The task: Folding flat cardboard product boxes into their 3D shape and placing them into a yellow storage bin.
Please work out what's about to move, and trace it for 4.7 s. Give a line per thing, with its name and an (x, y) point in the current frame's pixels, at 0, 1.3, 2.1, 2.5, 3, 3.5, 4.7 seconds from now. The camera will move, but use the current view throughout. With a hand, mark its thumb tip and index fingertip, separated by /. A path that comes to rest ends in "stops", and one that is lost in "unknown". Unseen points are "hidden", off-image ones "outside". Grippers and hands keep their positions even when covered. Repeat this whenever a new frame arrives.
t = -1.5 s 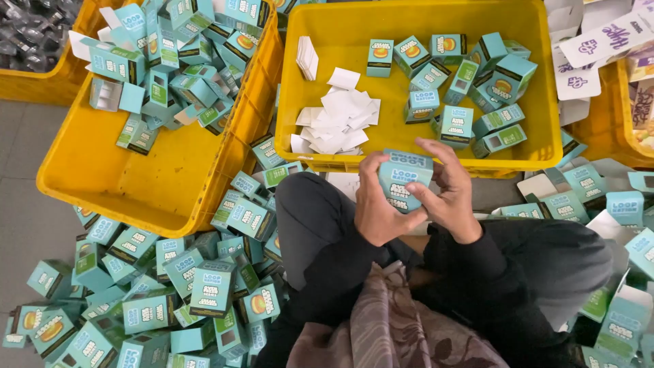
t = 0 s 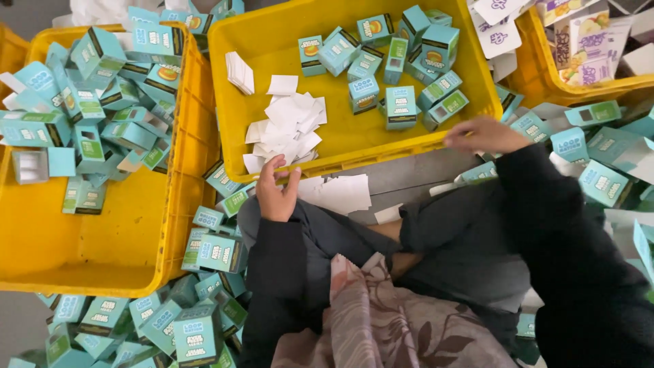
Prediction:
teal product box: (569, 149) (476, 118) (248, 128) (207, 154) (202, 152) (206, 153) (234, 150)
left hand: (298, 170)/(283, 156) (330, 175)/(308, 142) (284, 148)/(253, 135) (248, 152)/(213, 159) (249, 153)/(213, 161) (252, 150)/(217, 157) (260, 144)/(226, 154)
right hand: (452, 143)/(450, 138) (511, 107)/(521, 45) (305, 130)/(298, 87) (304, 128)/(297, 114) (272, 144)/(272, 124) (280, 160)/(288, 132) (286, 142)/(290, 128)

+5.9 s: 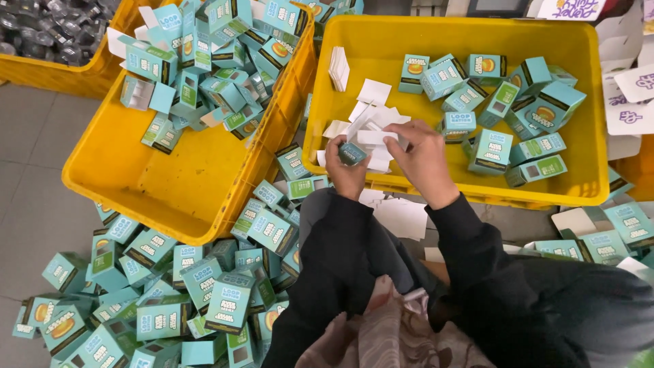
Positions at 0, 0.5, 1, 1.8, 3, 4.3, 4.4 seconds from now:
teal product box: (353, 146) (360, 144) (359, 145) (361, 146) (463, 203) (466, 210) (465, 211)
white cardboard insert: (376, 138) (371, 147) (363, 151) (362, 154) hidden hidden hidden
left hand: (371, 157)/(347, 138) (368, 151)/(354, 140) (374, 154)/(352, 143) (377, 155)/(357, 140) (462, 231)/(420, 171) (466, 236)/(414, 164) (465, 235)/(413, 163)
right hand: (388, 139)/(384, 129) (363, 149)/(368, 147) (375, 141)/(372, 146) (372, 148)/(372, 164) (463, 208)/(474, 170) (470, 201)/(480, 190) (471, 198)/(472, 187)

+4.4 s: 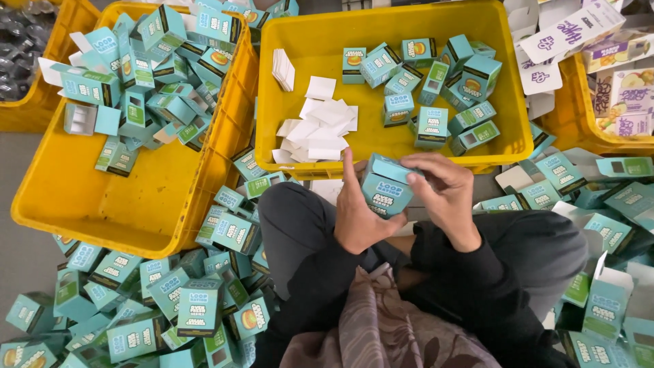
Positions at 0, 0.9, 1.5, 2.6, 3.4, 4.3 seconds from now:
teal product box: (388, 186) (385, 184) (379, 188) (416, 98) (426, 35) (426, 35)
teal product box: (560, 172) (560, 172) (560, 172) (560, 172) (562, 167) (592, 192)
left hand: (407, 210)/(350, 149) (404, 206)/(339, 147) (402, 207)/(337, 154) (354, 186)/(332, 158) (338, 183)/(331, 168) (351, 181)/(340, 166)
right hand: (407, 175)/(406, 164) (391, 184)/(389, 166) (371, 182)/(363, 169) (441, 108)/(437, 110) (565, 173)/(578, 159) (591, 150)/(606, 137)

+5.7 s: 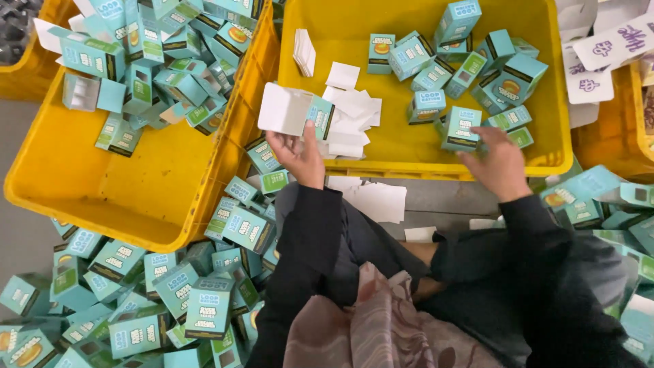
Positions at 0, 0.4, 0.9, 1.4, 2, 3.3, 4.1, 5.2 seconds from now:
teal product box: (307, 113) (296, 121) (294, 118) (297, 120) (331, 127) (349, 140) (364, 145) (408, 190)
teal product box: (580, 189) (549, 195) stops
white cardboard insert: hidden hidden (349, 115) (352, 111) (418, 87) (349, 141) hidden hidden
left hand: (313, 125)/(277, 119) (298, 135)/(261, 135) (296, 135)/(259, 135) (299, 133)/(263, 132) (347, 142)/(320, 120) (352, 154)/(341, 129) (367, 154)/(335, 128) (395, 174)/(399, 175)
right hand: (463, 155)/(474, 129) (354, 114)/(354, 105) (354, 116)/(358, 121) (353, 125)/(349, 111) (417, 102)/(432, 81) (356, 156)/(348, 140) (402, 151)/(400, 125) (413, 181)/(431, 145)

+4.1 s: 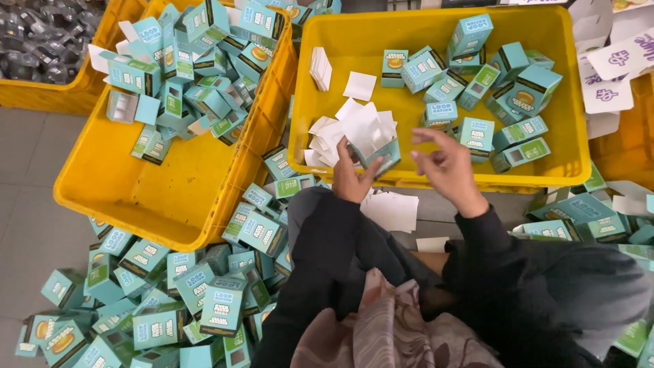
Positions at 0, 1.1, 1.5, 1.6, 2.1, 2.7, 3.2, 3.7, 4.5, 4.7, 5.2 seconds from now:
teal product box: (376, 150) (415, 198) (421, 198) (423, 191) (428, 194) (425, 188) (425, 190) (420, 186) (424, 196) (415, 203) (462, 113)
left hand: (381, 162)/(349, 136) (408, 180)/(412, 181) (418, 180)/(418, 163) (436, 194)/(411, 152) (445, 220)/(407, 154) (449, 214)/(400, 143) (445, 215)/(393, 146) (447, 211)/(389, 146) (453, 213)/(419, 165) (440, 218)/(408, 179) (402, 203)/(375, 175)
right hand: (414, 157)/(412, 132) (427, 188)/(444, 153) (435, 187)/(454, 166) (439, 183)/(471, 152) (438, 192)/(443, 173) (441, 177)/(434, 166) (447, 186)/(433, 173) (438, 186)/(431, 158) (439, 187)/(431, 176) (428, 190)/(419, 183) (487, 122)/(483, 124)

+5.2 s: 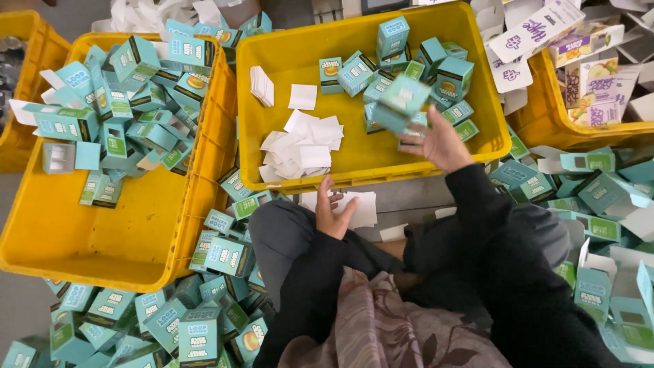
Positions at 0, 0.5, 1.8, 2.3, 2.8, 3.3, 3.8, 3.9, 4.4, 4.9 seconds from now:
teal product box: (401, 103) (388, 55) stops
teal product box: hidden hidden (266, 162) (275, 156) (280, 154) (284, 149) (295, 153) (293, 153) (304, 154) (309, 156)
white cardboard insert: hidden hidden hidden hidden hidden (326, 117) (315, 157) (312, 157) hidden hidden
left hand: (357, 199)/(328, 176) (353, 198)/(339, 180) (287, 159)/(242, 153) (295, 160)/(246, 155) (309, 155)/(256, 141) (302, 156)/(270, 149) (303, 163)/(281, 143) (302, 163)/(281, 145) (308, 163)/(294, 147) (310, 162)/(296, 148)
right hand: (419, 110)/(419, 111) (514, 157)/(522, 145) (330, 159)/(324, 132) (308, 165)/(318, 141) (315, 159)/(316, 153) (324, 132)/(332, 115) (331, 161)/(322, 149) (323, 160)/(316, 146) (298, 160)/(311, 163) (294, 162)/(303, 162)

